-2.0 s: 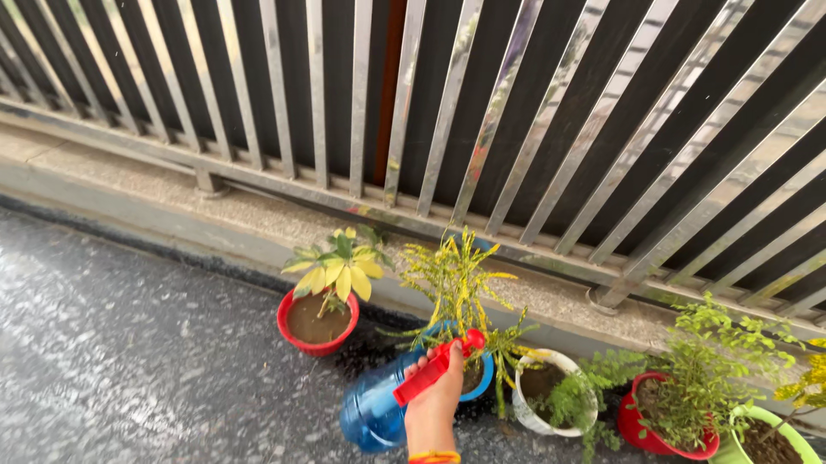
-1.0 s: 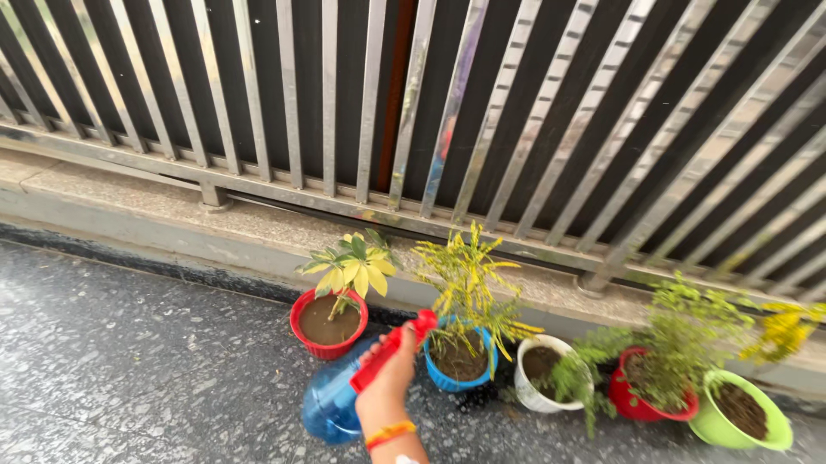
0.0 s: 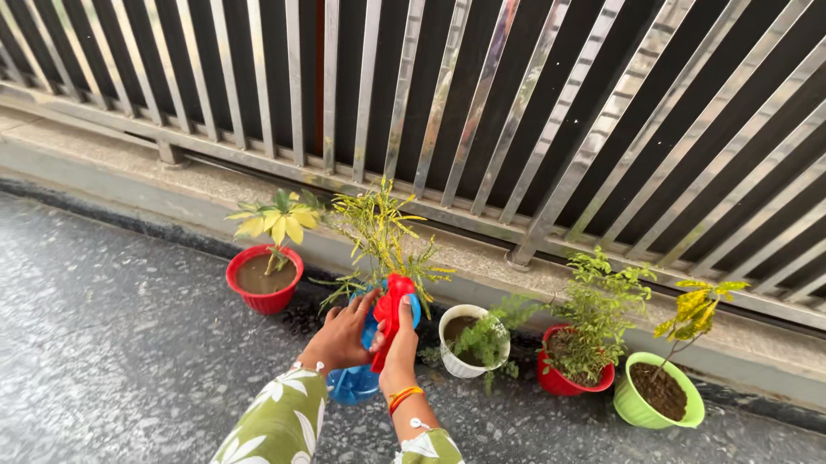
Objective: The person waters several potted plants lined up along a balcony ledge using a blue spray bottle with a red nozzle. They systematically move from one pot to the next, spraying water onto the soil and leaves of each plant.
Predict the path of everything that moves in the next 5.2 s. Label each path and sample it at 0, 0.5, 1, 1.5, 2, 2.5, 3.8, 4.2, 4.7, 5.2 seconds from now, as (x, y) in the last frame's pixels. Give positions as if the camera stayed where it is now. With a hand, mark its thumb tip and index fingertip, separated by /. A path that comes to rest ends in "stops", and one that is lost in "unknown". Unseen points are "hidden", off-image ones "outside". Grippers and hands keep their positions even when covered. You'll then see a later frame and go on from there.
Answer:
blue spray bottle with red nozzle: (369, 345) (388, 360) (390, 357) (381, 344) (371, 341) (371, 342) stops
left hand: (377, 346)/(374, 289) (395, 370)/(379, 313) (404, 363)/(377, 313) (394, 359)/(374, 311) (381, 354)/(362, 308) (379, 358)/(362, 310) (381, 364)/(365, 312) (377, 362)/(365, 311) stops
right hand: (405, 300)/(384, 322) (405, 315)/(390, 338) (413, 317)/(396, 338) (422, 309)/(404, 327) (408, 312)/(391, 326) stops

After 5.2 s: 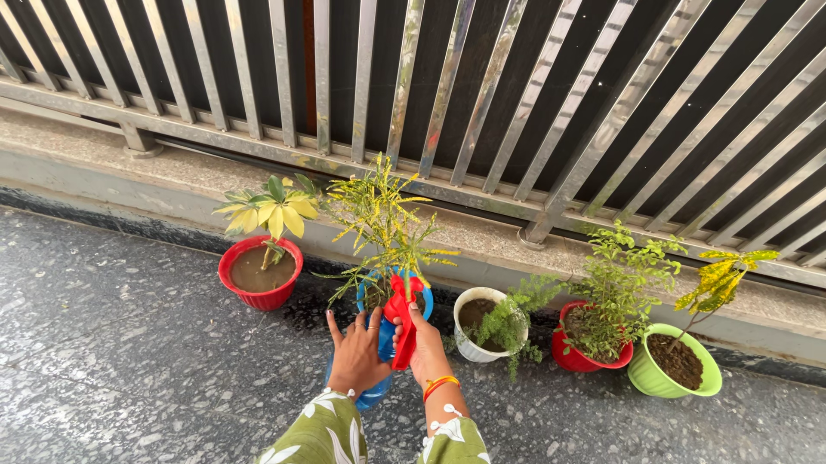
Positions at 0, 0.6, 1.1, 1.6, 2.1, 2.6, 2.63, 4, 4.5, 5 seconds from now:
right hand: (416, 302)/(397, 319) (419, 304)/(402, 321) (422, 306)/(403, 321) (421, 306)/(401, 322) (421, 305)/(402, 320) (422, 307)/(401, 324) (421, 308)/(400, 324) (427, 306)/(400, 322) (423, 308)/(401, 320) (451, 316)/(423, 338)

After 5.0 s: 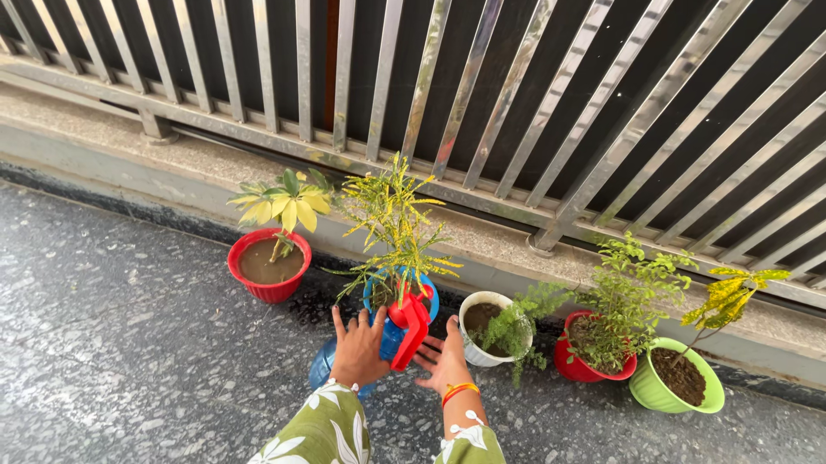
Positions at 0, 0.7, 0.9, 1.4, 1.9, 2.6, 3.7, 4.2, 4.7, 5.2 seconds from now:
right hand: (455, 316)/(426, 337) (411, 324)/(432, 307) (402, 338)/(420, 319) (409, 335)/(424, 323) (413, 335)/(424, 333) (431, 310)/(429, 322) (438, 325)/(418, 322) stops

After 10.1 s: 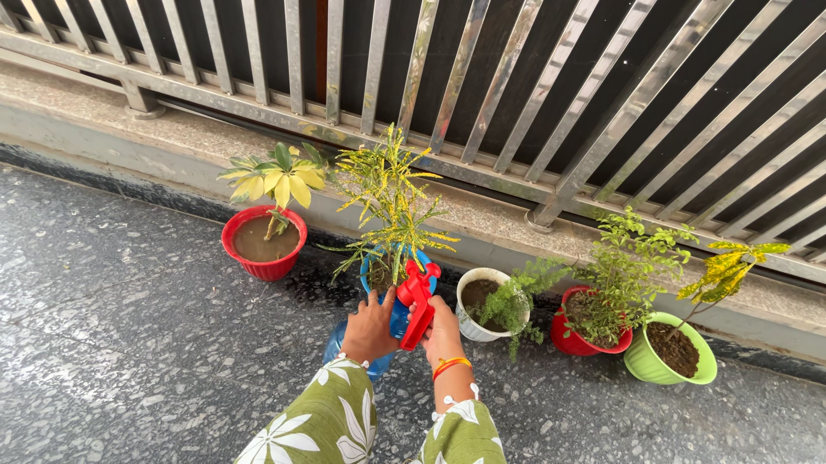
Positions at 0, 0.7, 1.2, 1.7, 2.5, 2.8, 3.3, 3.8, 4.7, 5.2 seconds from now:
blue spray bottle with red nozzle: (396, 322) (397, 324) (396, 326) (398, 330) (393, 308) (394, 315) (424, 333) (461, 351) (478, 360) (486, 362)
left hand: (405, 347)/(390, 285) (404, 349)/(389, 285) (404, 351)/(390, 288) (400, 357)/(390, 292) (397, 329)/(382, 270) (399, 334)/(391, 276) (425, 359)/(425, 296) (456, 379)/(469, 313) (476, 388)/(479, 326) (490, 380)/(488, 327)
right hand: (431, 297)/(416, 300) (434, 296)/(417, 300) (433, 298)/(417, 302) (432, 301)/(418, 301) (426, 283)/(411, 284) (433, 278)/(412, 284) (476, 299)/(449, 310) (509, 323)/(487, 330) (511, 326)/(491, 330) (524, 327)/(505, 333)

